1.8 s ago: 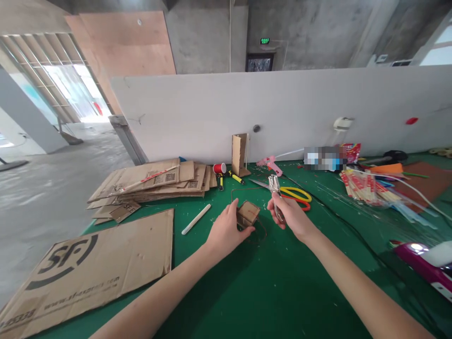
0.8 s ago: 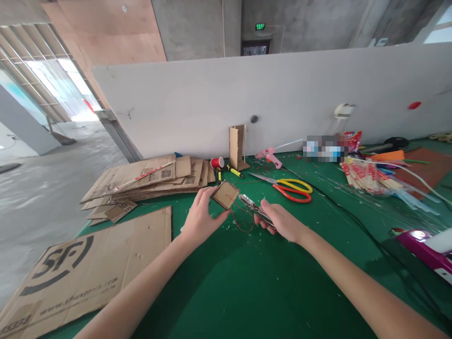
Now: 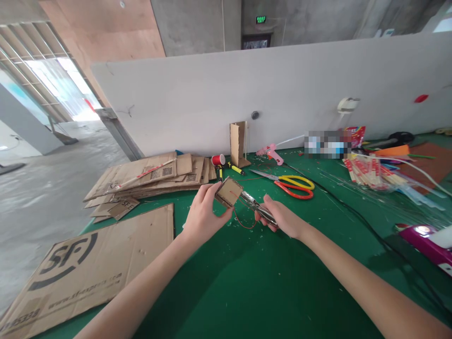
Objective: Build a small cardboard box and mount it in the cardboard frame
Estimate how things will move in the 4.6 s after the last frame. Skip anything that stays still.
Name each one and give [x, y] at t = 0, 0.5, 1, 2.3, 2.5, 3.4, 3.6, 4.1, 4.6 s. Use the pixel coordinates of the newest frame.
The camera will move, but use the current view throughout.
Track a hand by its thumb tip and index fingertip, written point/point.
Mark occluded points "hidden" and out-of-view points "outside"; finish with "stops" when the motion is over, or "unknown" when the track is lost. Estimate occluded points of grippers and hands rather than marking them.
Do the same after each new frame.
silver metal pliers: [258, 208] [260, 207] [261, 210] [262, 214] [261, 215] [258, 219] stops
small cardboard box with red string: [229, 192] [225, 191] [225, 194] [231, 198] [231, 200] [232, 204] [232, 203] [232, 203] [235, 205]
left hand: [229, 206]/[223, 183] [228, 204]/[219, 184] [229, 205]/[221, 184] [230, 212]/[235, 197] [231, 212]/[235, 200] [234, 205]/[241, 203] [231, 207]/[241, 205] [233, 210]/[240, 209] [236, 211]/[242, 209]
right hand: [262, 195]/[259, 222] [265, 192]/[259, 222] [265, 192]/[259, 223] [264, 192]/[260, 227] [262, 193]/[261, 228] [259, 195]/[258, 231] [259, 195]/[259, 232] [257, 197]/[256, 227] [256, 198]/[256, 230]

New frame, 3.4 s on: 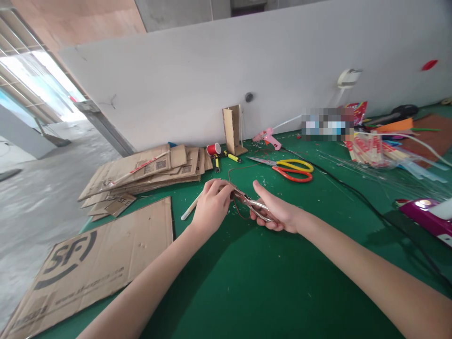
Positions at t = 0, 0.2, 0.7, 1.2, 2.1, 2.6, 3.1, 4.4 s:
silver metal pliers: [254, 205] [256, 205] [253, 206] [253, 206] [249, 203] [250, 202] [250, 201] [247, 199]
right hand: [253, 180]/[255, 217] [254, 180]/[256, 219] [251, 183]/[252, 214] [250, 184]/[252, 216] [249, 186]/[248, 215] [250, 184]/[249, 212] [248, 181]/[249, 210] [242, 183]/[246, 206]

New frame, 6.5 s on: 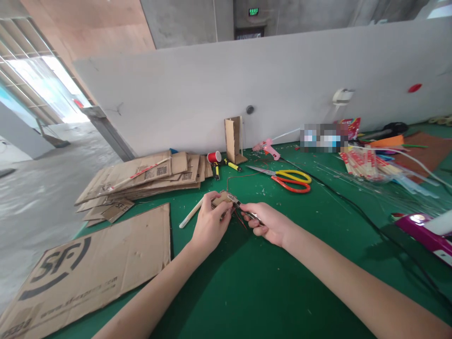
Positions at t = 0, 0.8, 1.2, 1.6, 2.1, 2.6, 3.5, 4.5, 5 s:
right hand: [240, 206]/[245, 212] [240, 205]/[246, 211] [240, 204]/[244, 211] [241, 205]/[246, 211] [239, 206]/[248, 218] [237, 194]/[246, 218] [247, 197]/[257, 218] [243, 198]/[251, 221] [241, 195]/[252, 219]

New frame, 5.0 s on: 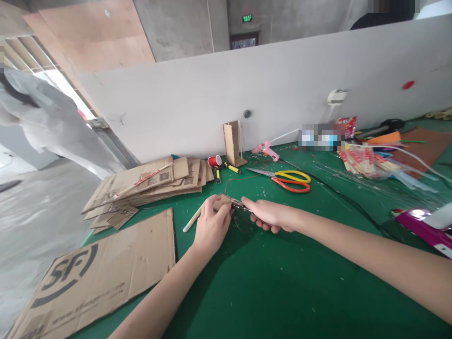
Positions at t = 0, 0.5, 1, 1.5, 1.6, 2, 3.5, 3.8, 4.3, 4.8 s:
right hand: [242, 197]/[253, 220] [243, 194]/[253, 222] [241, 198]/[252, 219] [238, 200]/[251, 219] [236, 200]/[249, 220] [238, 198]/[251, 220] [233, 199]/[248, 218] [234, 197]/[245, 219] [233, 203]/[242, 217] [231, 204]/[243, 216]

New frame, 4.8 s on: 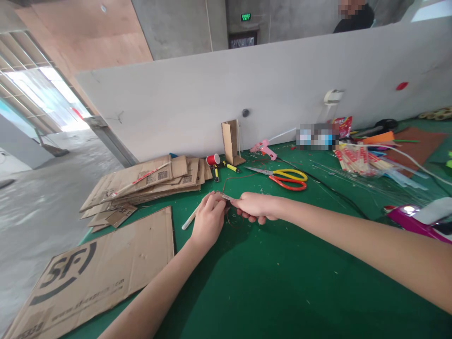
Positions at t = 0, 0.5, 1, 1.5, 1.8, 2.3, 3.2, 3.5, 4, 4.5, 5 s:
silver metal pliers: [237, 202] [243, 203] [244, 203] [246, 205] [247, 206] [247, 211] [249, 214] [250, 212] [243, 216] [246, 215] [241, 212]
left hand: [223, 205]/[228, 206] [221, 201]/[224, 204] [222, 207]/[224, 199] [222, 210]/[224, 202] [224, 209]/[225, 203] [229, 207]/[228, 205] [229, 201]/[230, 205] [228, 198]/[227, 205] [227, 200]/[226, 206] [226, 200]/[226, 205] [218, 198]/[221, 201]
right hand: [229, 201]/[240, 212] [232, 197]/[242, 216] [236, 197]/[246, 215] [234, 198]/[246, 217] [236, 199]/[247, 218] [237, 202]/[246, 221] [242, 204]/[246, 223] [242, 204]/[246, 225] [239, 204]/[237, 220] [238, 207]/[240, 224] [232, 203]/[234, 221]

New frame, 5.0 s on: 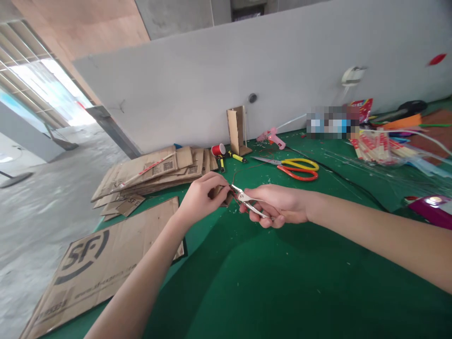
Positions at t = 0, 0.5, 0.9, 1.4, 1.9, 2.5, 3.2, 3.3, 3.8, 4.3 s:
silver metal pliers: [251, 202] [245, 201] [240, 207] [242, 202] [243, 206] [246, 206] [252, 212] [252, 214] [254, 216] [264, 210]
small cardboard box with red string: [222, 193] [220, 191] [226, 191] [217, 190] [222, 188] [227, 190] [232, 195] [234, 195] [234, 199] [233, 187]
left hand: [227, 187]/[229, 190] [223, 186]/[226, 188] [228, 185]/[231, 187] [222, 187]/[227, 186] [228, 191]/[231, 189] [232, 193]/[234, 189] [236, 195]/[239, 192] [238, 196]/[241, 194] [239, 197]/[242, 196] [235, 185]/[237, 170]
right hand: [242, 192]/[244, 211] [241, 193]/[241, 209] [237, 193]/[235, 204] [240, 193]/[238, 209] [243, 191]/[237, 210] [245, 191]/[240, 211] [241, 198]/[242, 204] [239, 198]/[242, 204] [243, 202]/[244, 208] [248, 197]/[243, 203]

